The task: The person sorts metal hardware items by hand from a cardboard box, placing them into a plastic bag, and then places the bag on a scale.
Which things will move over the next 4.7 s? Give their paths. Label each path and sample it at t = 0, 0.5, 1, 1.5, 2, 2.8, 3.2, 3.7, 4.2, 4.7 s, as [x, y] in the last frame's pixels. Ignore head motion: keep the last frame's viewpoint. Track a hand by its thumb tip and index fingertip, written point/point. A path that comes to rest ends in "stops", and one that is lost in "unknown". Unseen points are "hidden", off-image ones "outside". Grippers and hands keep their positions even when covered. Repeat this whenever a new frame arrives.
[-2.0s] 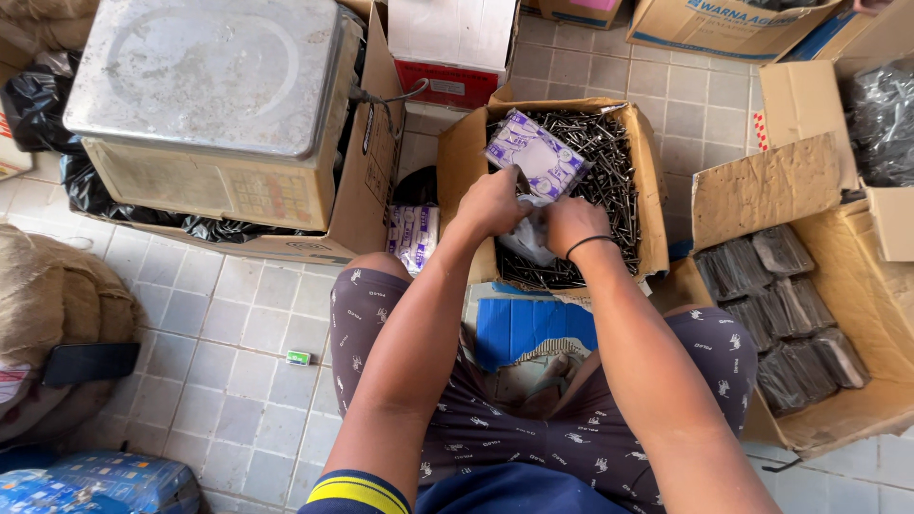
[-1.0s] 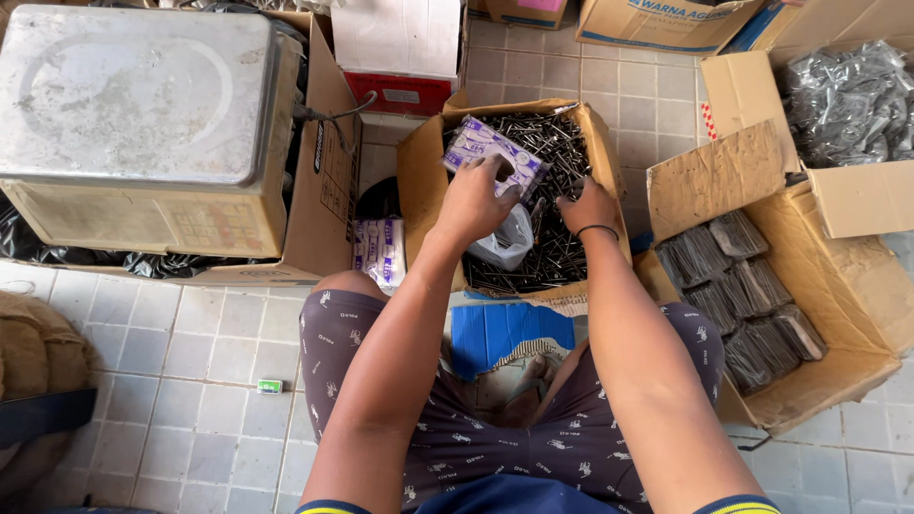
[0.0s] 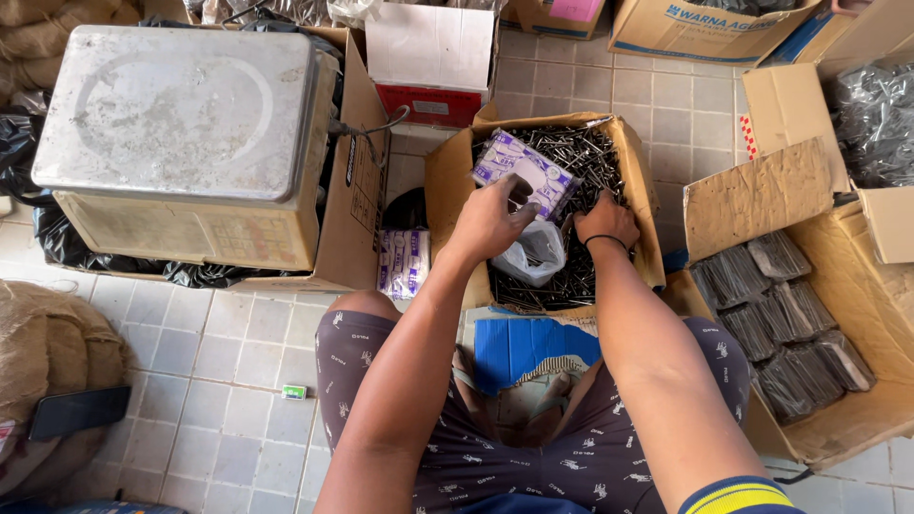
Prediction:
handful of metal nails: hidden hidden hidden [582, 212] [594, 214] [560, 193] [540, 213] [534, 202] [567, 190] [593, 210]
left hand: [536, 207]/[529, 193] [540, 207]/[534, 192] [546, 215]/[542, 197] [550, 210]/[546, 192] [562, 200]/[557, 183] [544, 164]/[553, 172] [531, 161]/[528, 160] [527, 175]/[524, 175] [561, 187]/[559, 208] [579, 216]/[581, 236]
right hand: [582, 210]/[606, 196] [579, 215]/[595, 214] [585, 221]/[596, 226] [593, 223]/[596, 237] [607, 227]/[605, 238] [569, 212]/[563, 230] [533, 222]/[529, 236] [537, 208]/[539, 210] [581, 177]/[585, 188] [663, 157]/[631, 163]

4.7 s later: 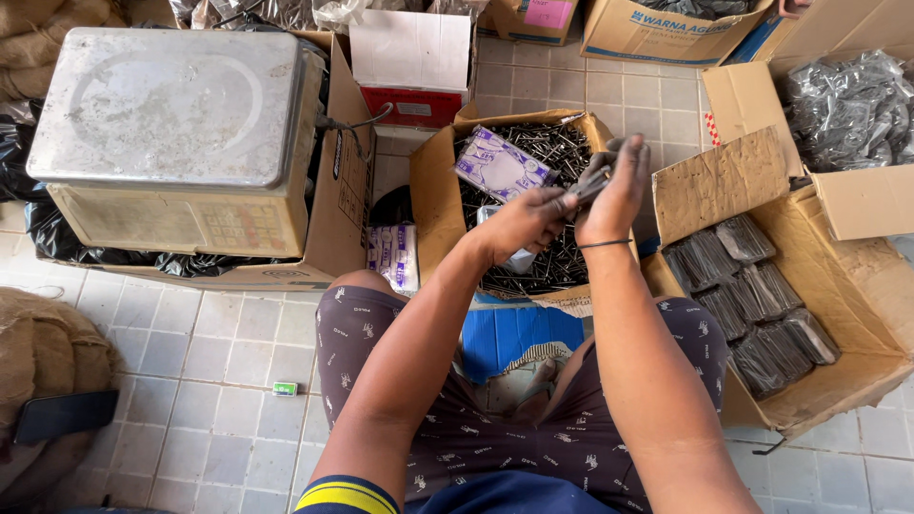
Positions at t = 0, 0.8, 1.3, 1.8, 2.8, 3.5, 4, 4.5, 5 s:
clear plastic bag: [510, 246] [510, 246] [510, 246] [510, 246] [496, 239] [506, 240] [466, 214] [226, 259] outside
handful of metal nails: [583, 190] [551, 180] [540, 154] [533, 179] [505, 226] hidden hidden hidden [42, 441]
left hand: [571, 194]/[572, 214] [545, 180]/[545, 206] [534, 170]/[545, 174] [538, 173]/[546, 187] [485, 210]/[484, 206] [495, 221]/[490, 208] [438, 181]/[439, 178] [137, 177]/[118, 164] outside
right hand: [645, 137]/[616, 146] [562, 153]/[566, 164] [563, 145]/[557, 162] [523, 164]/[534, 175] [504, 229]/[502, 231] [514, 245]/[519, 240] [486, 196]/[489, 191] [268, 210]/[265, 177] outside

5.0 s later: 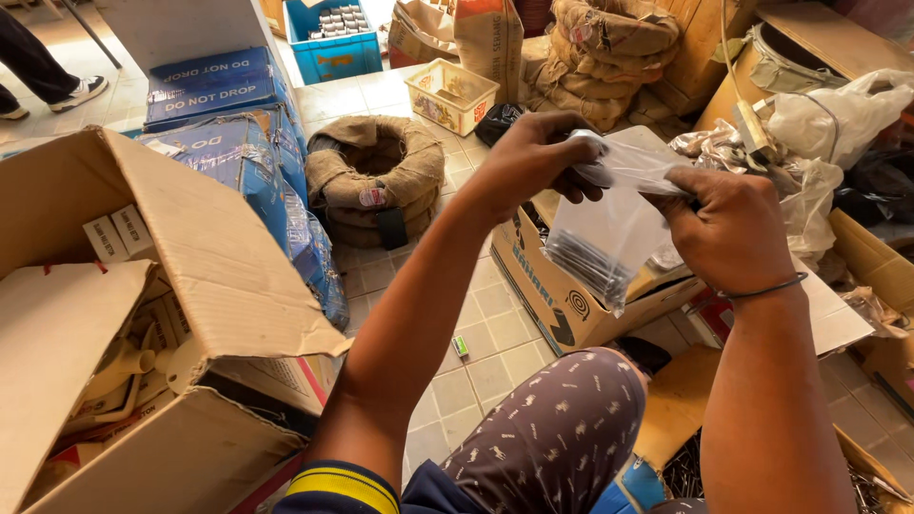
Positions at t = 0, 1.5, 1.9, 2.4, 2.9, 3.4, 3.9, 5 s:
clear plastic bag: [607, 226] [676, 146] [665, 181] [670, 183] [670, 186] [669, 189] [736, 185] [758, 490]
handful of metal nails: [586, 264] [662, 169] hidden hidden hidden hidden [703, 222] hidden
left hand: [596, 152]/[605, 147] [655, 129]/[659, 139] [648, 170]/[643, 153] [650, 187]/[645, 162] [650, 188]/[646, 161] [649, 193]/[647, 169] [722, 146]/[733, 144] [785, 463]/[775, 450]
right hand: [650, 191]/[652, 177] [719, 140]/[715, 132] [689, 179]/[706, 152] [678, 192]/[708, 154] [679, 205]/[703, 162] [685, 207]/[704, 173] [798, 177]/[797, 164] [777, 502]/[786, 494]

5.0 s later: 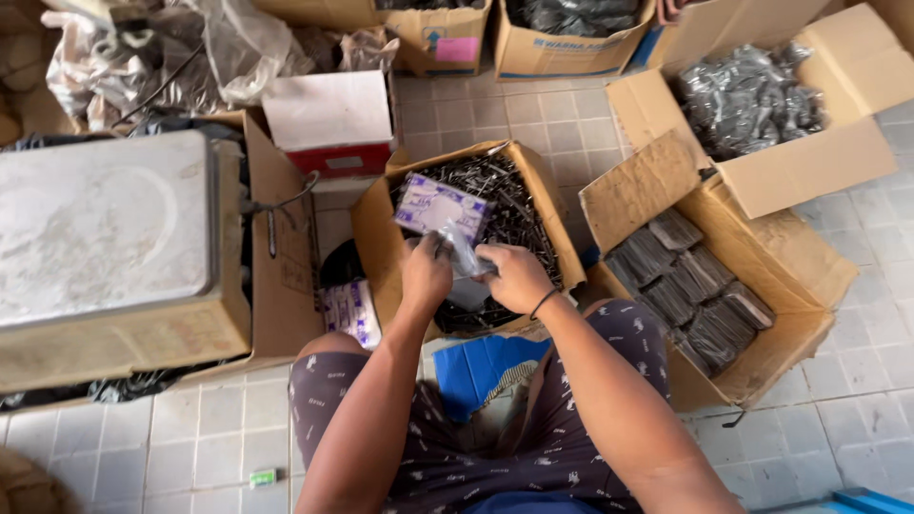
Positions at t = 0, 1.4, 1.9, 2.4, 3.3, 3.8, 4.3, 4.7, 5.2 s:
clear plastic bag: [466, 268] [470, 268] [465, 267] [466, 271] [462, 273] [459, 275] [462, 294] stops
handful of metal nails: hidden hidden hidden hidden hidden [526, 221] [505, 204] [493, 197] [497, 202]
left hand: [449, 243]/[440, 237] [460, 251]/[444, 240] [453, 249]/[437, 240] [446, 250]/[432, 243] [443, 247]/[431, 238] [445, 249]/[431, 239] [458, 220]/[451, 207] [482, 229]/[477, 219] [483, 214]/[463, 193]
right hand: [475, 275]/[472, 260] [521, 249]/[525, 238] [505, 250]/[514, 240] [517, 246]/[520, 248] [518, 241]/[521, 232] [517, 221]/[524, 220] [500, 204]/[493, 203] [501, 192]/[499, 192] [493, 186]/[497, 172]

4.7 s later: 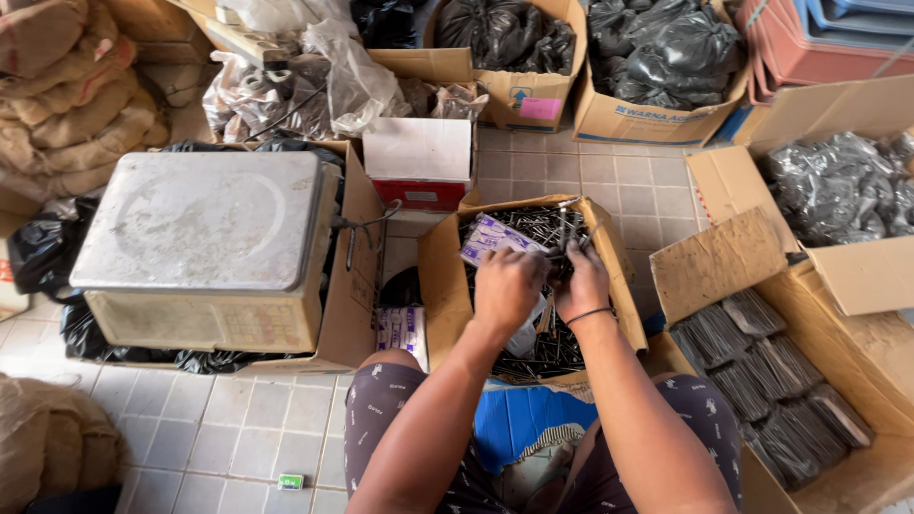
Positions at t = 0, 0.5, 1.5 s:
handful of metal nails: [563, 243] [568, 246] [526, 251]
left hand: [548, 271]/[544, 260] [554, 253]/[537, 232] [519, 220]/[528, 218]
right hand: [571, 241]/[568, 240] [565, 231]/[571, 220] [521, 270]/[516, 238]

